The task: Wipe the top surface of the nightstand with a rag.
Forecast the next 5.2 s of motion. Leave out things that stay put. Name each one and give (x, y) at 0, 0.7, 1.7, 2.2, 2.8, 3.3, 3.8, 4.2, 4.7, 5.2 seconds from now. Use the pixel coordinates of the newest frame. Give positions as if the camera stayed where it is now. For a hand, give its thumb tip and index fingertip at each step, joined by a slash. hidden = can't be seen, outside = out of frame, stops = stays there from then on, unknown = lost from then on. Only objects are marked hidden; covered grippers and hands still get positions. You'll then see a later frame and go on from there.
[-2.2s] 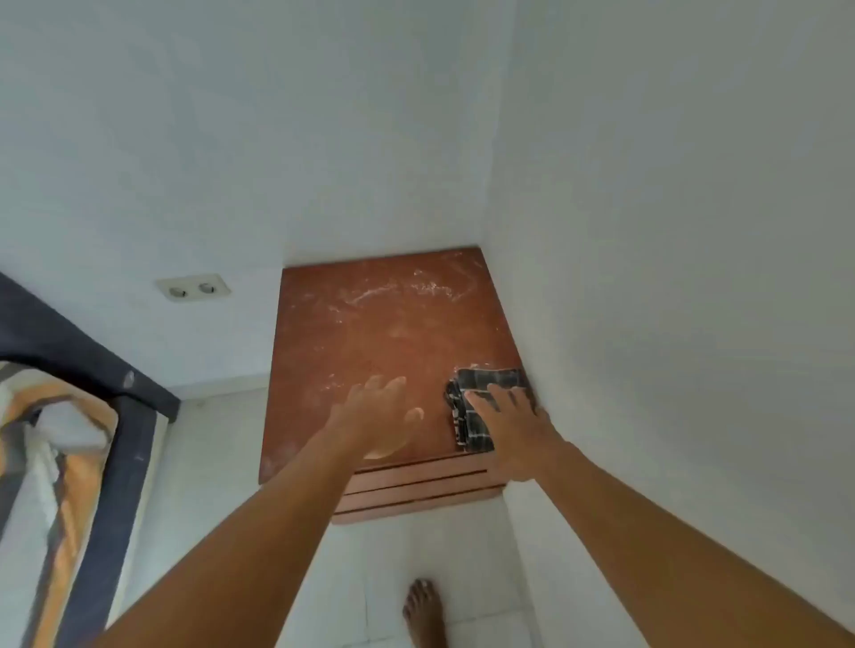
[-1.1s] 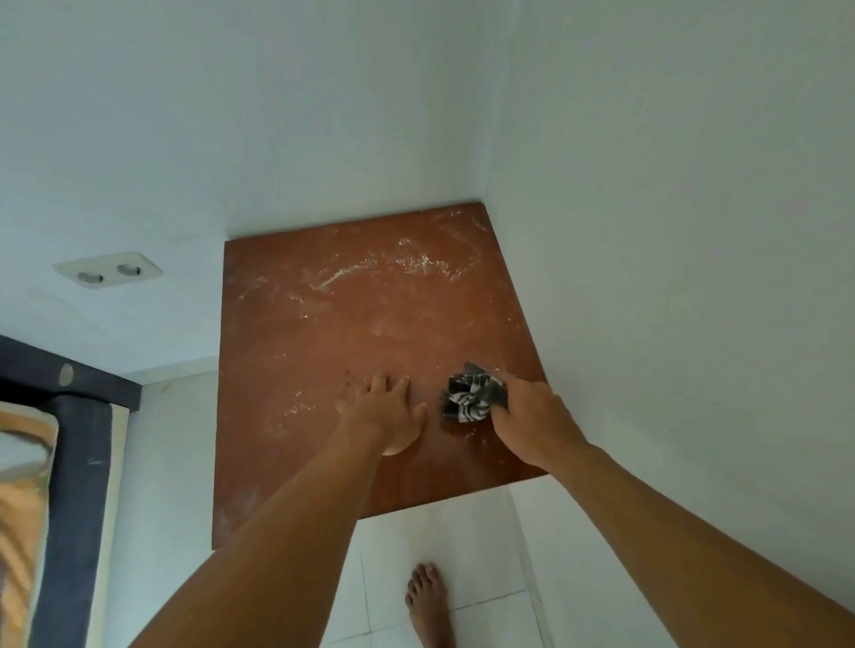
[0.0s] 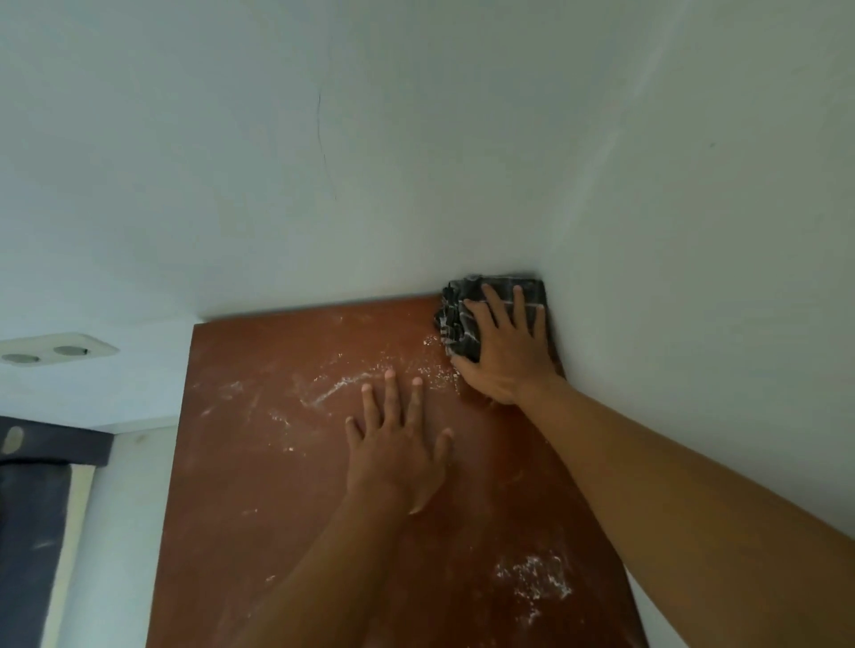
dark plaid rag: (492, 314) (506, 369) (568, 631) outside (494, 492) (423, 328) (436, 400) (460, 531) outside outside
left hand: (448, 427)/(414, 374) (446, 422)/(419, 374) (484, 546)/(449, 484) (492, 569)/(452, 501) (407, 501)/(381, 444) (394, 486)/(371, 431) (396, 486)/(372, 431) (396, 551)/(368, 490) outside/(372, 612) outside
right hand: (450, 354)/(467, 303) (469, 402)/(487, 344) outside/(540, 588) outside (496, 526)/(489, 475) (394, 364)/(401, 310) (401, 438)/(412, 378) (417, 576)/(432, 502) outside outside

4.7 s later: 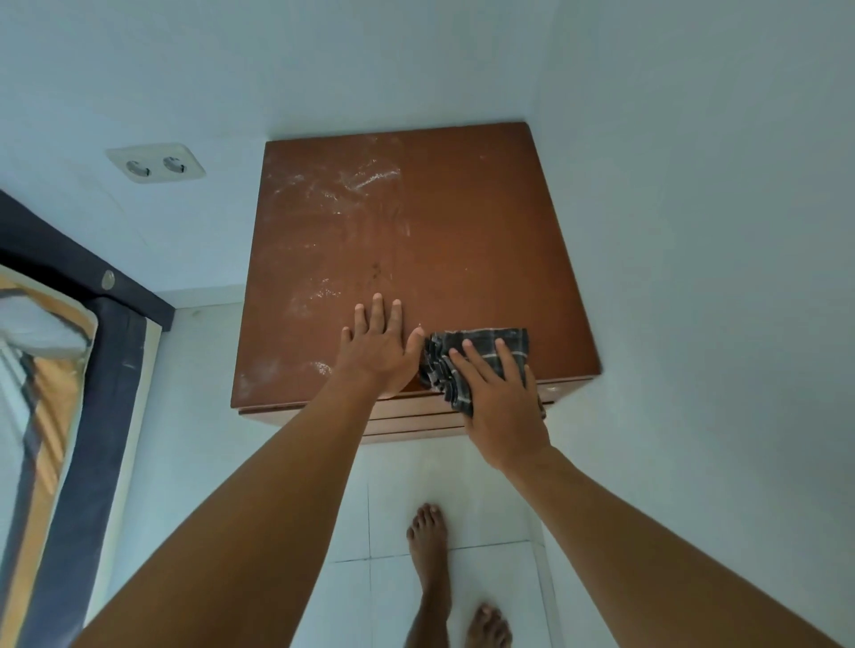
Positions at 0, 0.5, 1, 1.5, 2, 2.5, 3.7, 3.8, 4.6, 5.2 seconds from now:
dark plaid rag: (476, 363) (467, 438) (372, 142) (378, 140) (382, 216) (394, 331) (292, 126) (290, 114) (324, 193) (323, 324)
left hand: (419, 330)/(395, 299) (385, 329)/(358, 299) (306, 221)/(290, 204) (305, 229)/(287, 204) (305, 237)/(289, 220) (291, 321)/(273, 304) (259, 228)/(254, 214) (265, 222)/(260, 206) (276, 225)/(269, 211) (270, 294)/(261, 281)
right hand: (455, 402)/(454, 347) (475, 455)/(465, 434) (382, 156)/(380, 138) (361, 167)/(366, 133) (362, 244)/(367, 201) (376, 368)/(378, 311) (301, 135)/(304, 125) (301, 125)/(304, 115) (308, 222)/(315, 183) (301, 362)/(308, 310)

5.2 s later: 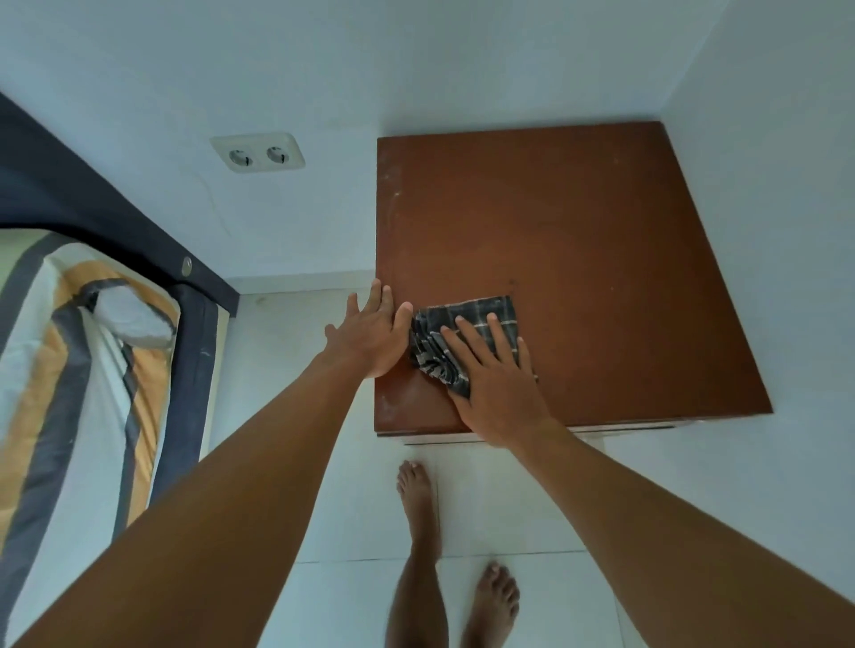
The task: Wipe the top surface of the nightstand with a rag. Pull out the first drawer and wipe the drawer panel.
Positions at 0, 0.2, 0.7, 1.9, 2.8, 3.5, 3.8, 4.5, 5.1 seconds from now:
dark plaid rag: (465, 341) (468, 394) (435, 440) (397, 163) (406, 298) (427, 574) (452, 549) (497, 497) (589, 459)
left hand: (408, 305)/(386, 287) (411, 329)/(388, 308) (370, 326)/(353, 302) (379, 249)/(350, 242) (379, 312)/(355, 291) (388, 369)/(360, 345) (386, 366)/(352, 343) (387, 380)/(353, 354) (458, 487)/(429, 443)
right hand: (443, 380)/(447, 325) (455, 439)/(449, 380) (464, 446)/(456, 448) (386, 193)/(383, 154) (389, 333)/(389, 285) (432, 574)/(434, 551) (467, 553)/(475, 553) (512, 509)/(509, 488) (604, 475)/(616, 418)

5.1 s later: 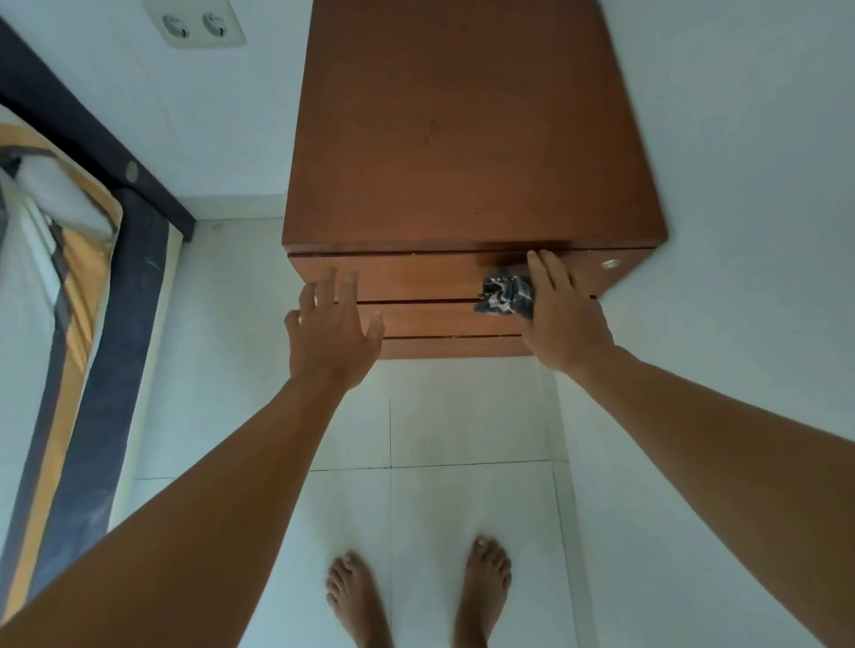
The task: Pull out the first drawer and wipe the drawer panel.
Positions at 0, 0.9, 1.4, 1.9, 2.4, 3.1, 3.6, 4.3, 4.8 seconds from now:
dark plaid rag: (508, 295) (518, 292) (529, 296) (498, 290) (461, 290) (462, 291) (503, 285) (493, 289) (462, 294)
left hand: (376, 316)/(349, 277) (347, 280)/(288, 263) (367, 256)/(280, 255) (348, 257)/(293, 253) (331, 255)/(279, 252) (331, 249)/(287, 256) (335, 252)/(294, 257) (326, 247)/(296, 258) (324, 274)/(298, 274)
right hand: (521, 308)/(535, 252) (529, 313)/(554, 255) (544, 312)/(562, 256) (516, 309)/(524, 248) (475, 304)/(490, 240) (474, 302)/(490, 241) (515, 301)/(535, 242) (509, 299)/(528, 236) (482, 315)/(480, 271)

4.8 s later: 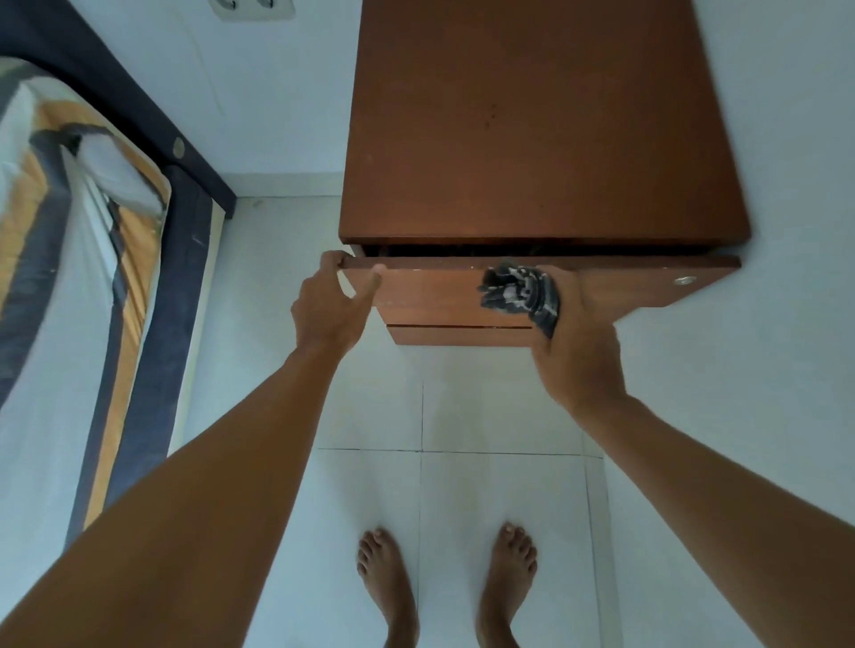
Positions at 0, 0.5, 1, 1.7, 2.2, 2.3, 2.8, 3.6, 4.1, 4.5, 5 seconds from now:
dark plaid rag: (522, 294) (407, 263) (460, 270) (698, 277) (655, 340) (591, 359) (442, 267) (658, 273) (667, 285) (447, 291) (404, 289)
left hand: (379, 266)/(351, 265) (338, 314)/(344, 251) (344, 313)/(346, 261) (370, 325)/(351, 264) (375, 324)/(349, 262) (374, 327)/(348, 262) (375, 328)/(349, 260) (373, 336)/(351, 262) (378, 329)/(350, 262) (343, 321)/(353, 263) (340, 322)/(361, 270)
right hand: (542, 317)/(543, 271) (381, 310)/(377, 250) (441, 307)/(441, 254) (666, 312)/(685, 260) (657, 349)/(684, 332) (607, 372)/(619, 349) (416, 295)/(422, 255) (634, 308)/(649, 264) (674, 314)/(692, 274) (427, 316)/(443, 272) (361, 320)/(377, 278)

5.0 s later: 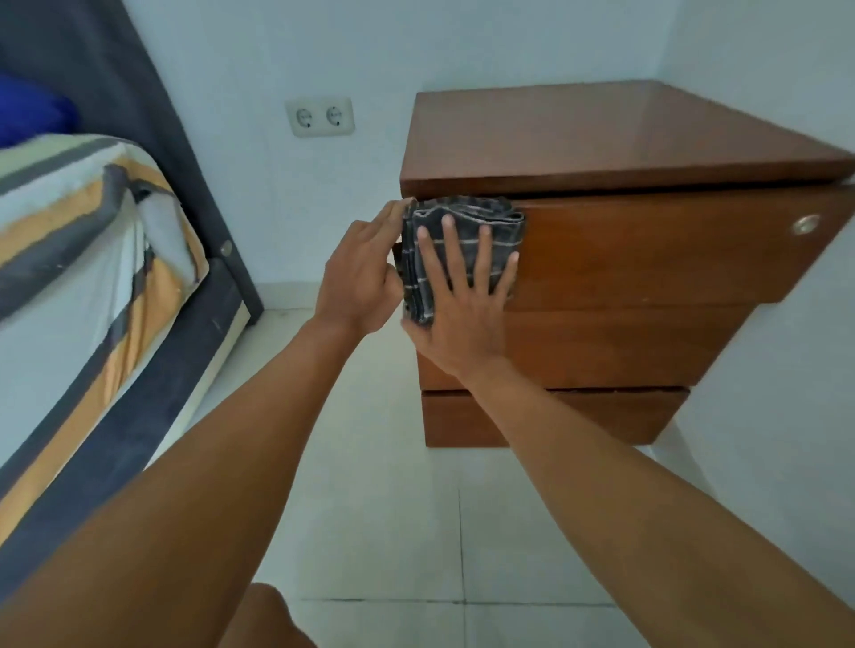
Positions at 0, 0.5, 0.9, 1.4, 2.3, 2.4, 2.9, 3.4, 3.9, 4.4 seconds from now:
dark plaid rag: (458, 251) (440, 284) (618, 277) (769, 264) (660, 198) (733, 194) (849, 142) (771, 282) (617, 368) (606, 286)
left hand: (384, 263)/(414, 205) (377, 277)/(380, 218) (407, 268)/(406, 204) (420, 275)/(413, 209) (418, 277)/(411, 208) (420, 278)/(412, 209) (421, 279)/(411, 210) (424, 280)/(412, 213) (428, 279)/(408, 206) (446, 243)/(405, 180)
right hand: (402, 303)/(429, 234) (405, 323)/(412, 272) (557, 302)/(606, 258) (716, 285)/(772, 248) (622, 254)/(634, 192) (689, 246)/(708, 188) (811, 205)/outside (713, 318)/(779, 272) (642, 391)/(627, 349) (645, 302)/(635, 246)

